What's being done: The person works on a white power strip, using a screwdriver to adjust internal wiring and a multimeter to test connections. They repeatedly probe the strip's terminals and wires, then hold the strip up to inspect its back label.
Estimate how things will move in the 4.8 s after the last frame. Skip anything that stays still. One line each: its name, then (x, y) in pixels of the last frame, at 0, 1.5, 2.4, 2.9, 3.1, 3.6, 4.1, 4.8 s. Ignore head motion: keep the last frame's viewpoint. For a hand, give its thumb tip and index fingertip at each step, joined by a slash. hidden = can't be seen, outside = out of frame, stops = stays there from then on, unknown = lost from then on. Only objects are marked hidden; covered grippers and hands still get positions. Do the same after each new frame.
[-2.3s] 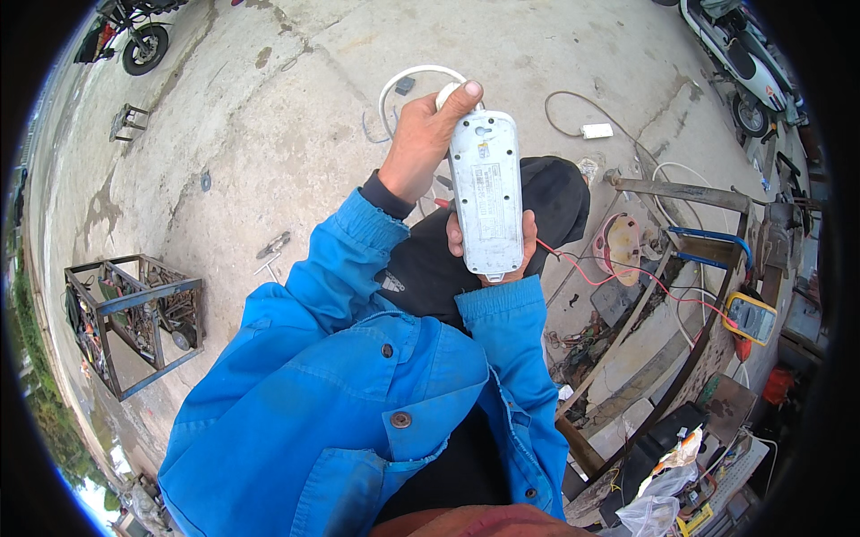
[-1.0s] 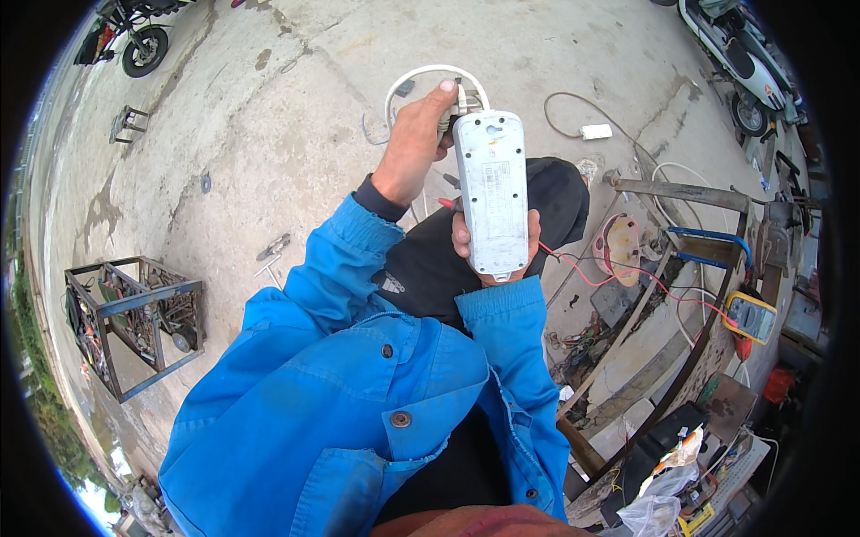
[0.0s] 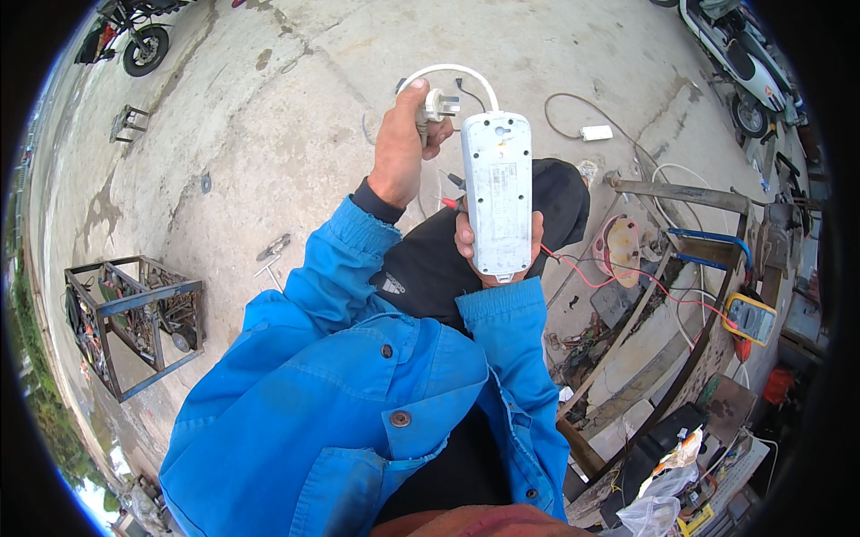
left hand: (417, 82)/(442, 103) (423, 88)/(441, 111) (431, 85)/(457, 117) (485, 112)/(479, 113) (489, 116)/(481, 114) (495, 125)/(481, 122) (490, 125)/(478, 121) (485, 125)/(474, 124)

